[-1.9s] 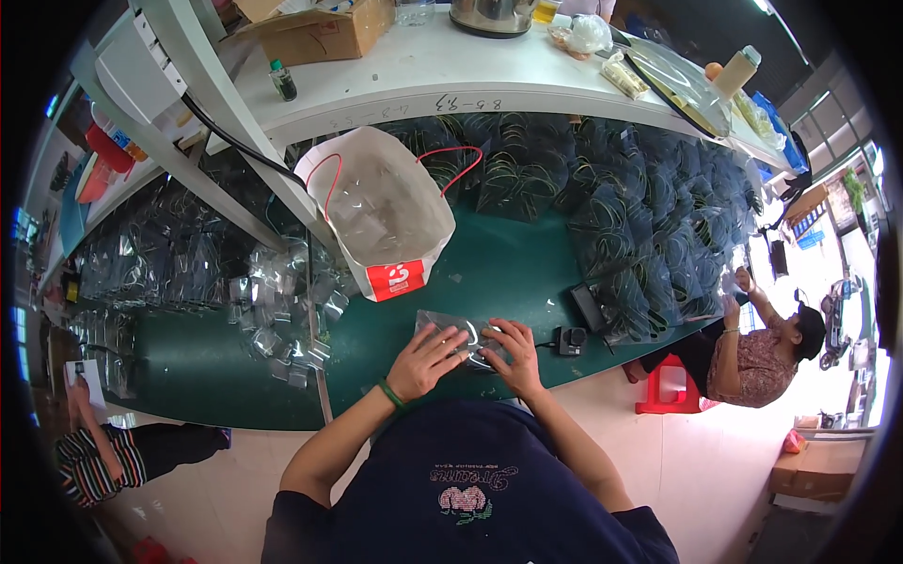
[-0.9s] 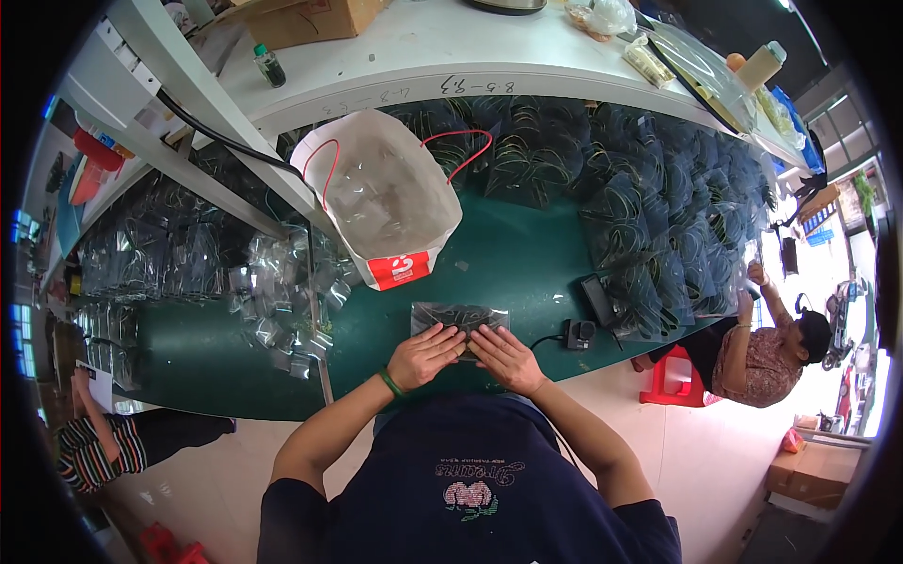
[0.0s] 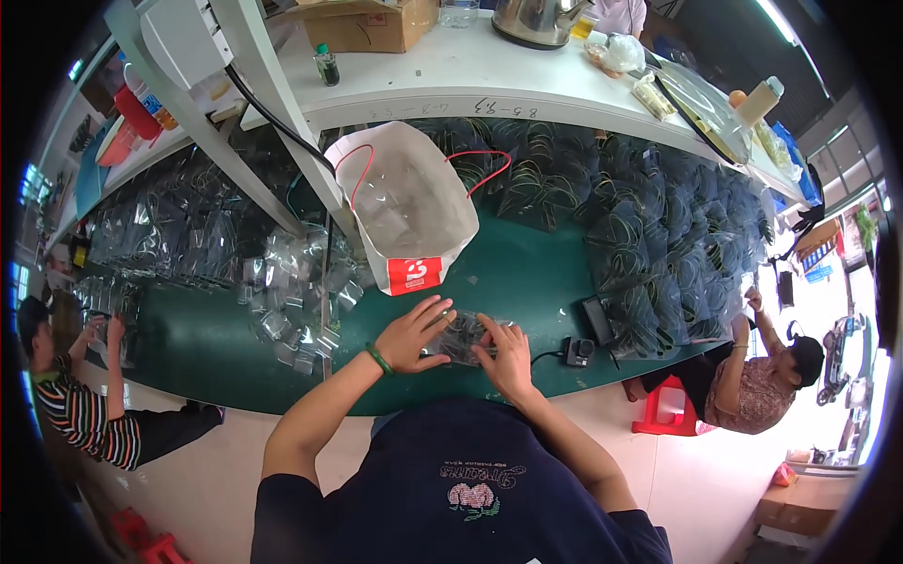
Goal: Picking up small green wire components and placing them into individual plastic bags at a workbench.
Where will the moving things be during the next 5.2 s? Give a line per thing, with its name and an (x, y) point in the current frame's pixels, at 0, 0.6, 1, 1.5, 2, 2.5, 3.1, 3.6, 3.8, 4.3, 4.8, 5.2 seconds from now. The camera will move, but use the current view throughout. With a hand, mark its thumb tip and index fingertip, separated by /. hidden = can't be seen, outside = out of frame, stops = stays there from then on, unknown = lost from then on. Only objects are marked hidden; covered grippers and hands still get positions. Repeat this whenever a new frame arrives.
clear plastic bag of green wire components: (460, 338) (459, 348) (467, 347) (472, 356) (217, 338) (199, 343) stops
clear plastic bag of green wire components: hidden hidden hidden hidden hidden hidden (511, 262) (465, 349) (464, 351) stops
small clear plastic pouch: hidden hidden hidden hidden hidden hidden hidden (342, 283) (340, 284) (435, 339) (464, 340) (471, 336)
left hand: (449, 360)/(454, 313) (450, 371)/(459, 334) (453, 371)/(461, 338) (453, 383)/(468, 347) (231, 369)/(199, 356) (228, 330)/(196, 323) (354, 519)/(321, 516) (360, 305)/(352, 294) (354, 305)/(349, 299) (421, 353)/(419, 329) (449, 344)/(449, 332) (457, 338)/(459, 327)
right hand: (475, 350)/(479, 322) (474, 348)/(472, 332) (477, 351)/(472, 338) (492, 341)/(490, 328) (507, 313)/(504, 301) (553, 198)/(557, 165) (523, 278)/(518, 274) (467, 371)/(464, 359) (463, 355)/(459, 342) (455, 336)/(456, 327) (477, 346)/(478, 337) (484, 340)/(487, 326)

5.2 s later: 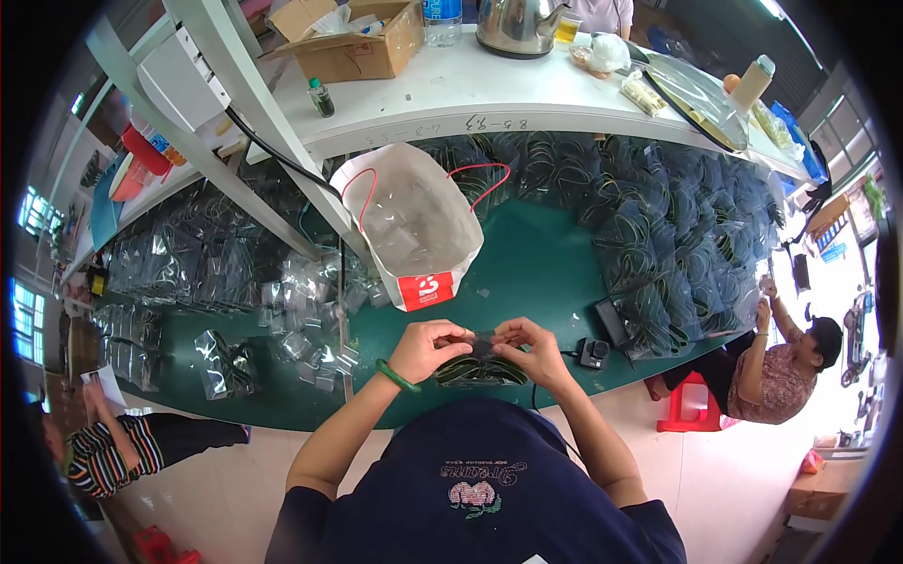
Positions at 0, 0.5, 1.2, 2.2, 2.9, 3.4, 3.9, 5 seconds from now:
clear plastic bag of green wire components: (480, 367) (479, 360) (464, 337) (472, 344) (468, 348) (465, 346) (466, 345) (456, 342)
small clear plastic pouch: (483, 345) (508, 324) (483, 326) (470, 357) hidden hidden hidden hidden
left hand: (469, 349)/(470, 338) (463, 336)/(459, 328) (446, 356)/(447, 341) (457, 372)/(457, 368) (459, 389)/(462, 386) (465, 384)/(467, 371) (466, 382)/(462, 374) (460, 381)/(455, 372)
right hand: (496, 349)/(498, 335) (526, 335)/(527, 318) (500, 339)/(502, 316) (483, 358)/(477, 354) (485, 369)/(489, 367) (480, 359)/(483, 357) (488, 366)/(485, 364) (478, 353)/(468, 348)

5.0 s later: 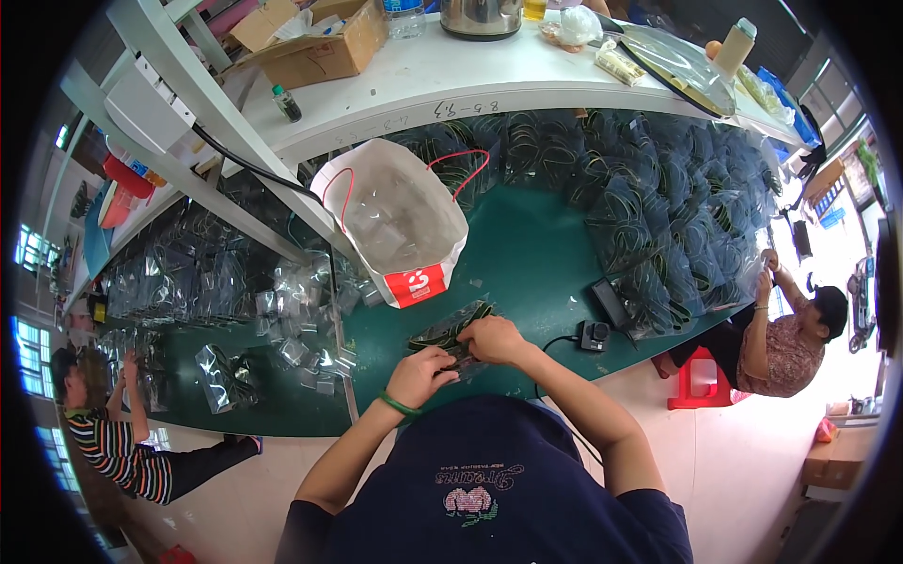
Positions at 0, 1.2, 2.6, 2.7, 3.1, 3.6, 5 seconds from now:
left hand: (456, 375)/(451, 366) (447, 379)/(440, 370) (447, 376)/(439, 371) (448, 374)/(439, 371) (449, 375)/(440, 371) (451, 379)/(441, 369) (454, 376)/(438, 353)
right hand: (474, 345)/(463, 340) (466, 357)/(467, 347) (461, 380)/(473, 364) (470, 377)/(475, 362) (469, 366)/(462, 356) (458, 365)/(460, 357) (465, 361)/(459, 344)

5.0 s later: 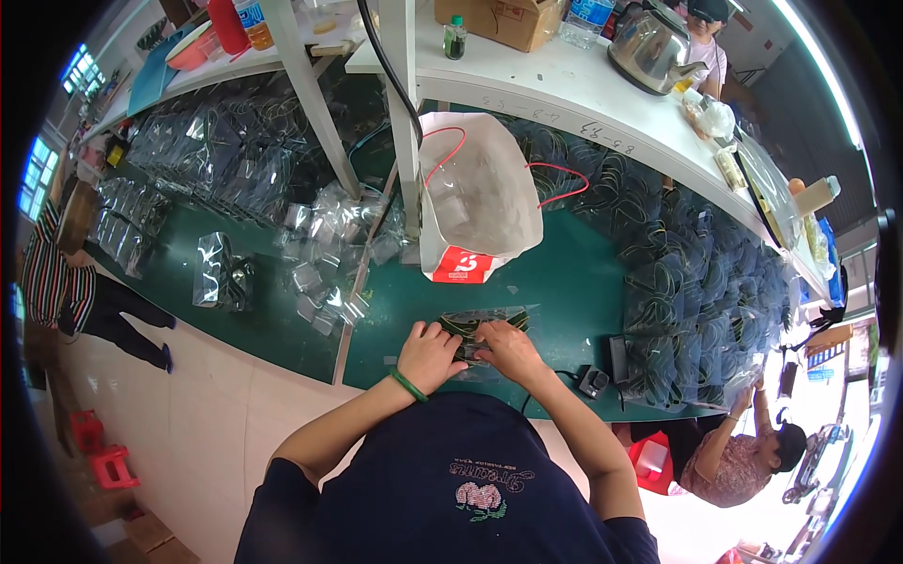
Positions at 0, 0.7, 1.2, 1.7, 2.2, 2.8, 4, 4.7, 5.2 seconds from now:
left hand: (464, 368)/(459, 339) (464, 368)/(461, 339) (461, 368)/(450, 356) (461, 371)/(453, 359) (463, 373)/(452, 363) (458, 374)/(450, 362) stops
right hand: (479, 358)/(480, 339) (482, 352)/(477, 342) (481, 343)/(480, 339) (480, 353)/(472, 341) (467, 358)/(467, 343) (462, 357)/(464, 347) (461, 363)/(458, 343) (470, 364)/(468, 351) (478, 363)/(464, 347)

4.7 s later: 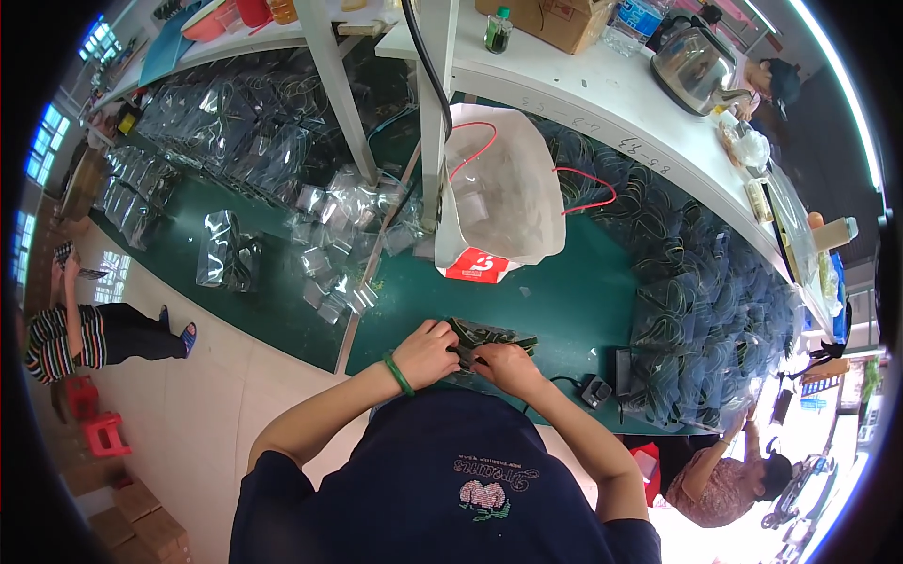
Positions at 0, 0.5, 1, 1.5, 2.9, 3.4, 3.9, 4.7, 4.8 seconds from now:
clear plastic bag of green wire components: (491, 345) (490, 348) (496, 349) (473, 341) (473, 341) (473, 337) (470, 343) stops
left hand: (457, 372)/(451, 364) (458, 374)/(451, 366) (462, 372)/(454, 364) (438, 349)/(434, 338) (466, 340)/(471, 331) (467, 351)/(464, 346) (479, 353)/(474, 349) (486, 359)/(473, 340) (489, 358)/(475, 338)
right hand: (477, 366)/(476, 353) (485, 365)/(472, 348) (476, 353)/(489, 351) (523, 239)/(523, 232) (507, 331)/(506, 317) (519, 345)/(521, 328) (518, 346)/(522, 332) stops

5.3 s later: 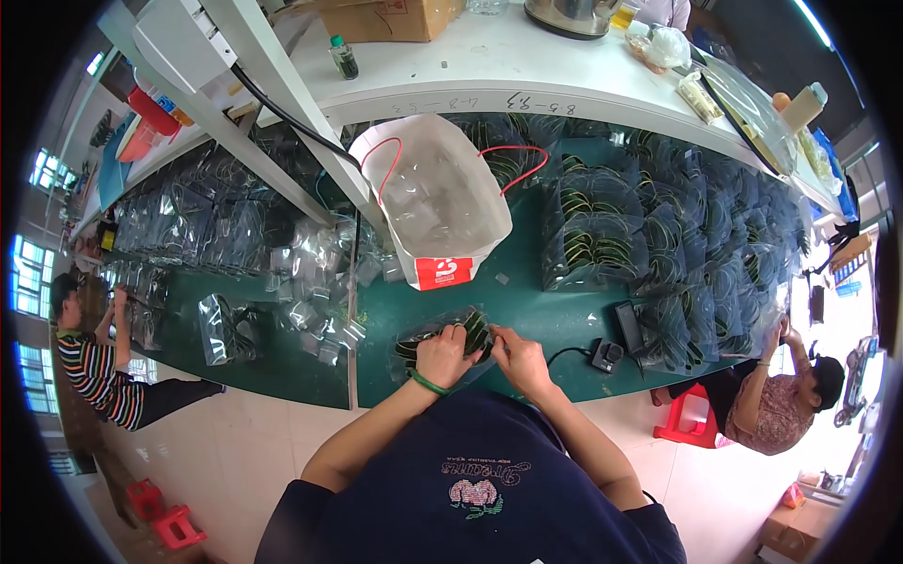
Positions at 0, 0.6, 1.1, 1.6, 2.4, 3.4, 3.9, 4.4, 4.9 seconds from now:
clear plastic bag of green wire components: (444, 345) (443, 350) (444, 346) (444, 348) (449, 346) (451, 345) (444, 348) (413, 353) (409, 363)
left hand: (477, 353)/(459, 339) (476, 363)/(459, 349) (480, 354)/(460, 341) (478, 354)/(461, 339) (451, 374)/(448, 369) (450, 347)/(446, 343) (423, 357)/(431, 351) (403, 364)/(403, 356) (379, 356)/(388, 343)
right hand: (496, 342)/(496, 327) (497, 345)/(495, 330) (499, 359)/(489, 345) (503, 365)/(488, 347) (517, 347)/(497, 331) (513, 356)/(492, 338) (501, 373)/(492, 366) (454, 391)/(447, 378) (440, 351)/(431, 337)

